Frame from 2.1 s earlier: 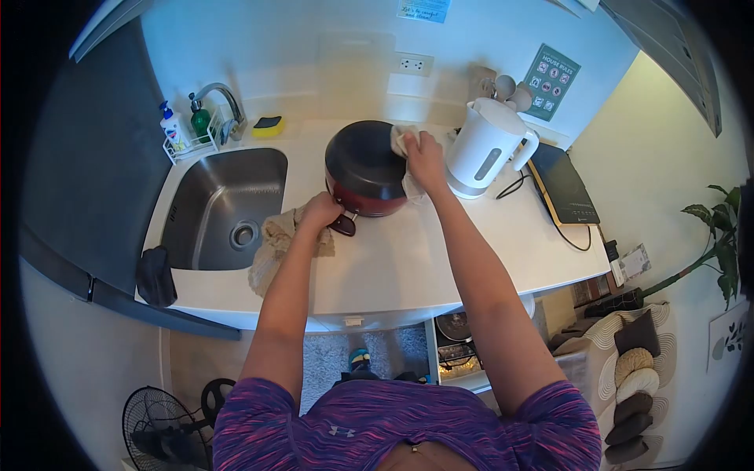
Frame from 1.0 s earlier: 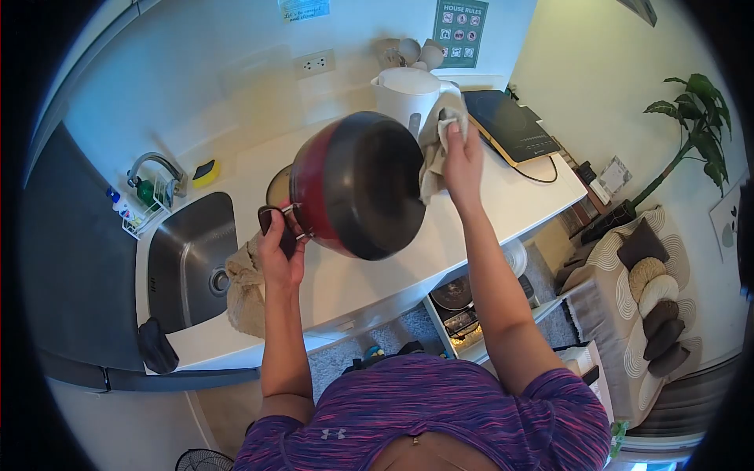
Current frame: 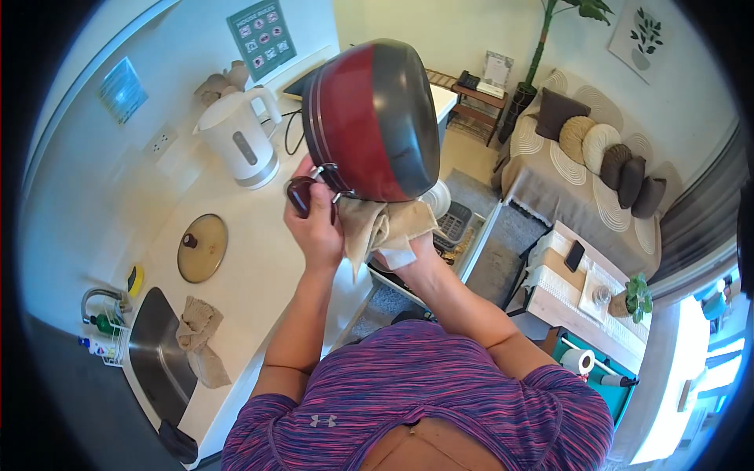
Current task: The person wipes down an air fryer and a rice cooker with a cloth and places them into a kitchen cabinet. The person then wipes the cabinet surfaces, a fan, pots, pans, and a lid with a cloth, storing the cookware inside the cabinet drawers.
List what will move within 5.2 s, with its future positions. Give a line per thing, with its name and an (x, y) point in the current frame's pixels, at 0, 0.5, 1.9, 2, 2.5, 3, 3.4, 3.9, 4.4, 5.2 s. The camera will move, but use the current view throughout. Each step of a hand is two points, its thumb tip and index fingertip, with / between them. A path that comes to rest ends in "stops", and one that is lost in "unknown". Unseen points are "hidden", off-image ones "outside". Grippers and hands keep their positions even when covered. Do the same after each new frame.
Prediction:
red and black cooking pot: (370, 121) (417, 157) (441, 224) (441, 233) (464, 270) (430, 272) (409, 252) (390, 249) (395, 256) (395, 256)
cream wiping cloth: (384, 227) hidden (450, 269) (481, 245) (519, 279) (470, 249) (439, 243) (415, 251) (425, 260) (356, 259)
left hand: (312, 177)/(307, 153) (324, 183)/(335, 163) (429, 183)/(419, 175) (432, 192)/(424, 185) (430, 231)/(429, 231) (401, 260)/(398, 263) (380, 262)/(378, 268) (374, 309)/(373, 315) (388, 316)/(384, 315) (192, 230)/(186, 234)
right hand: (414, 173)/(383, 159) (491, 159)/(455, 148) (454, 247)/(449, 237) (491, 231)/(486, 232) (520, 266)/(512, 270) (466, 248)/(467, 251) (436, 241)/(437, 241) (411, 246)/(412, 246) (424, 252)/(423, 255) (362, 226)/(351, 238)

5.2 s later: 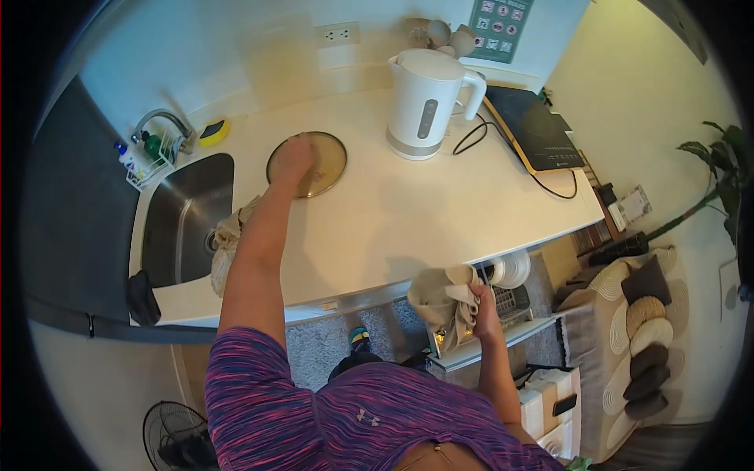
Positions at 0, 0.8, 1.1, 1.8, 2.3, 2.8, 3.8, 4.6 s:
cream wiping cloth: (445, 301) (383, 153) (403, 190) (481, 251) (419, 248) (395, 193) (462, 252) (463, 274)
glass pot lid with knob: (307, 164) (350, 153) (394, 170) (451, 217) (376, 212) (388, 238) (422, 211) (450, 225)
tan textured towel: (230, 244) (230, 244) (230, 244) (254, 245) stops
left hand: (312, 141)/(302, 139) (340, 129)/(356, 121) (376, 149)/(385, 137) (258, 240)/(251, 222) (310, 181)/(337, 191) (345, 197)/(364, 197) (353, 197)/(382, 201) (393, 213)/(419, 216)
right hand: (474, 281)/(456, 281) (372, 195)/(380, 157) (381, 217)/(394, 188) (516, 228)/(501, 220) (451, 203)/(431, 205) (375, 184)/(388, 133) (443, 263)/(453, 235) (447, 268)/(477, 251)

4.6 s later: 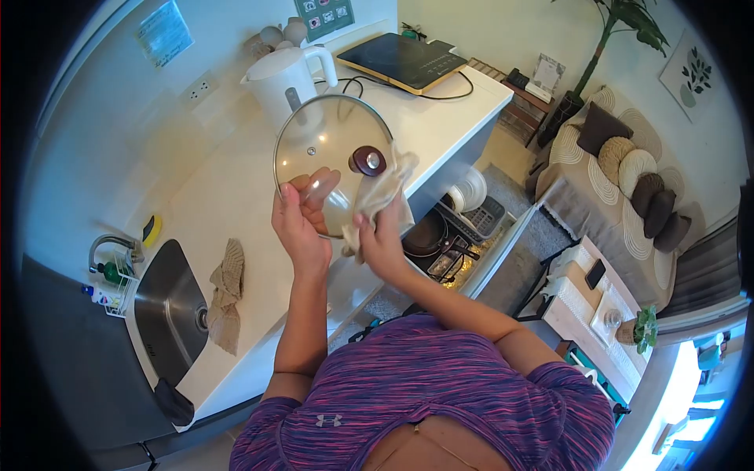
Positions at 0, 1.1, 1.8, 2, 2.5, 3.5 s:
cream wiping cloth: (381, 200) (461, 192) (511, 234) (509, 266) (516, 293) (500, 276)
glass pot lid with knob: (336, 166) (426, 189) (489, 235) (490, 252) (432, 230) (429, 226)
left hand: (281, 185)/(305, 174) (417, 160)/(429, 164) (480, 219)/(478, 220) (484, 251)/(482, 245) (432, 229)/(430, 222) (426, 224)/(422, 216)
right hand: (363, 203)/(380, 175) (448, 194)/(463, 161) (517, 236)/(517, 224) (518, 262)/(518, 257) (521, 291)/(520, 289) (503, 275)/(503, 273)

